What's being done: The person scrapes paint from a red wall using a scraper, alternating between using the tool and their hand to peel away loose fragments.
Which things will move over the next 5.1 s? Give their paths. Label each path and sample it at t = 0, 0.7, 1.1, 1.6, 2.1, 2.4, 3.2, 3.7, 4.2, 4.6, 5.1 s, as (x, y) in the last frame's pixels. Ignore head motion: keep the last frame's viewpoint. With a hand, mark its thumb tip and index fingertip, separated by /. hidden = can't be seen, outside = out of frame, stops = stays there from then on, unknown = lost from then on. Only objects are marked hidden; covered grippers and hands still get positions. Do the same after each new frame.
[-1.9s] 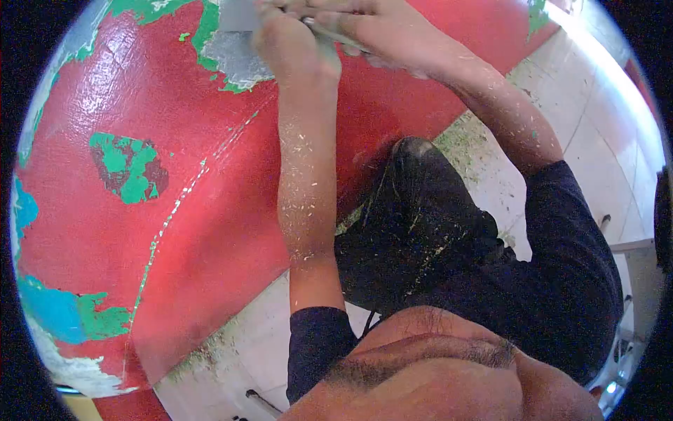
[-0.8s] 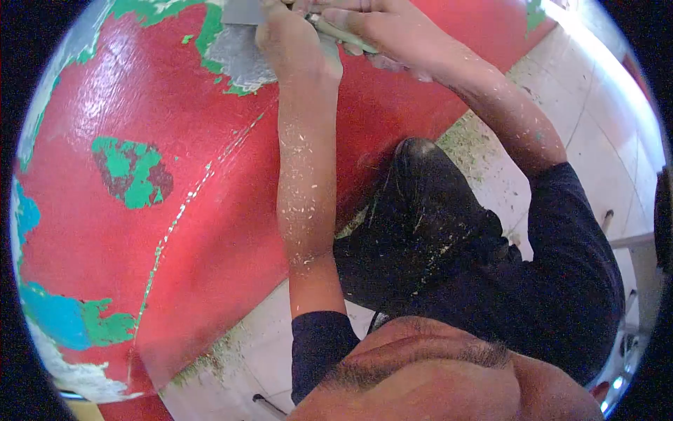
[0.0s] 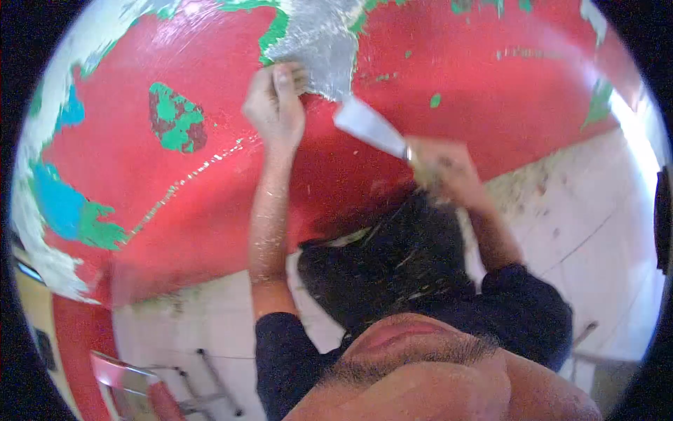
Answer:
metal paint scraper with a yellowish handle: (395, 145) (413, 223) (416, 221) (418, 220) (424, 220) (427, 221) (423, 218) (423, 217) (423, 161) (328, 96) (337, 95)
left hand: (285, 66)/(293, 66) outside unknown
right hand: (412, 156)/(396, 147) (425, 226)/(417, 227) (428, 224)/(419, 225) (429, 221)/(419, 221) (434, 222)/(423, 221) (438, 225)/(426, 223) (432, 223)/(425, 222) (432, 225)/(425, 221) (430, 178)/(425, 154) (352, 119)/(343, 96) (361, 116)/(358, 97)

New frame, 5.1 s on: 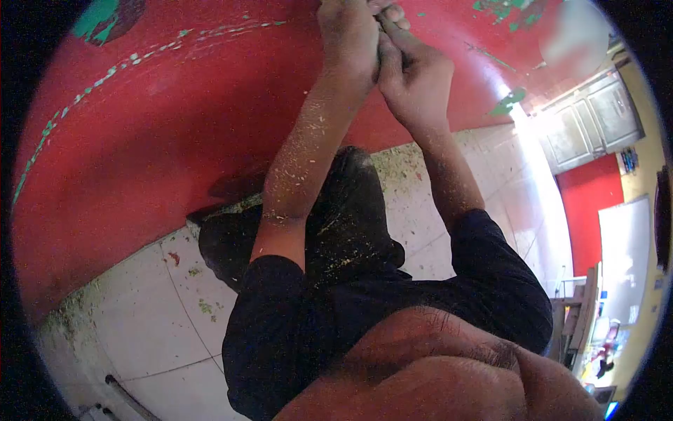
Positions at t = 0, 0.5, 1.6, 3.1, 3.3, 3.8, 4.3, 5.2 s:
metal paint scraper with a yellowish handle: (373, 15) (362, 14) (376, 19) outside (363, 7) (385, 11) (385, 17) (368, 1)
left hand: outside outside/(357, 1) outside outside outside outside outside outside
right hand: (389, 47)/(387, 28) (376, 42)/(364, 42) (398, 49)/(392, 37) (384, 29)/(372, 14) (384, 40)/(374, 23) (394, 25)/(386, 21) (403, 40)/(394, 38) (395, 8)/outside

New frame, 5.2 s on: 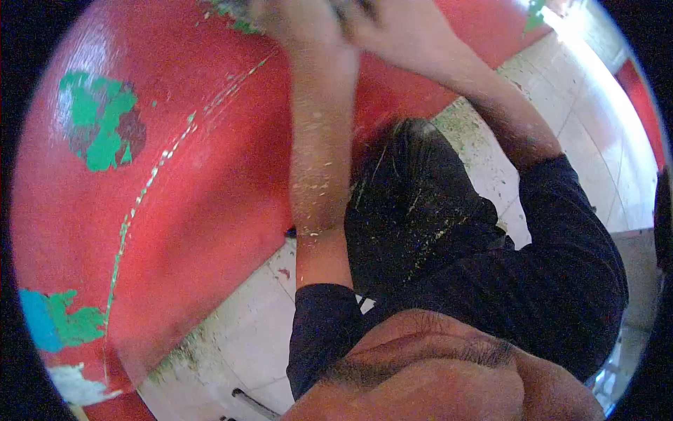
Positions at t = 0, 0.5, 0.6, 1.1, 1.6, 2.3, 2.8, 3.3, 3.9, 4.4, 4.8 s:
metal paint scraper with a yellowish handle: (310, 3) (324, 3) outside outside outside outside outside outside (414, 21) (434, 108) (368, 13)
left hand: outside outside outside outside outside outside outside outside (205, 14)/outside (298, 60)/(291, 61) outside
right hand: outside (352, 8)/outside outside outside outside/(334, 0) outside outside/(367, 6) outside (432, 29)/(411, 6) (446, 111)/(428, 95) (410, 42)/(372, 14)

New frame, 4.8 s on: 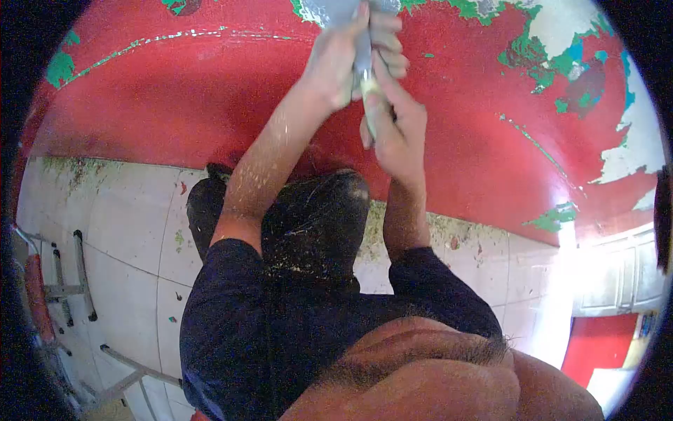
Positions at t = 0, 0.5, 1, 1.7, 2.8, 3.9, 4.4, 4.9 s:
metal paint scraper with a yellowish handle: (364, 63) (358, 16) (374, 8) (373, 2) outside (354, 5) (338, 12) (331, 142)
left hand: (355, 5)/(392, 28) outside outside outside outside outside outside (299, 5)/outside
right hand: (368, 104)/(369, 67) (356, 39)/(362, 19) (361, 32)/(370, 16) (363, 25)/(376, 10) (330, 15)/outside (337, 27)/(342, 24) (335, 34)/(346, 13) (332, 160)/(338, 143)

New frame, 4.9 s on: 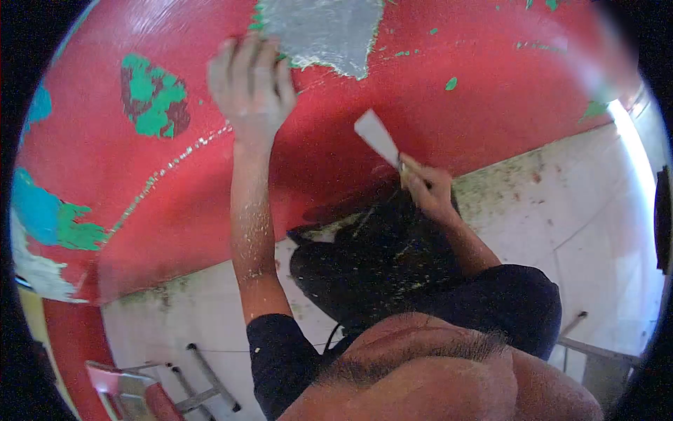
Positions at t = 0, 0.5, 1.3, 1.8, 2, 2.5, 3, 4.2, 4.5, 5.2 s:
metal paint scraper with a yellowish handle: (395, 160) (371, 222) (368, 229) stops
right hand: (407, 175)/(402, 157) (380, 227)/(369, 220) (379, 235)/(369, 227) (379, 238)/(370, 230) (380, 237)/(370, 231) (381, 237)/(371, 232) stops

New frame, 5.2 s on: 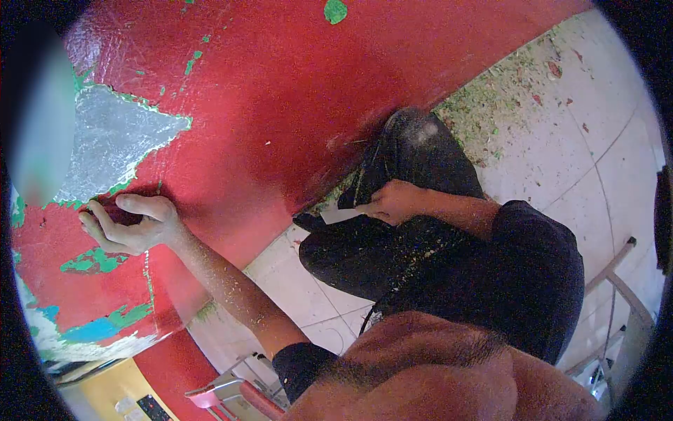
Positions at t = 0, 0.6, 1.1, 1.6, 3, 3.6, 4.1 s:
left hand: (115, 193)/(89, 200) (117, 195)/(93, 200) (105, 208)/(96, 214) (96, 201)/(90, 210) (118, 207)/(110, 217) (55, 192)/(32, 225) (69, 172)/(34, 212)
right hand: (374, 216)/(358, 211) (375, 218)/(359, 210) (374, 216)/(359, 210) (372, 215)/(357, 209) (366, 210)/(353, 203) (368, 209)/(357, 202) (367, 206)/(357, 197)

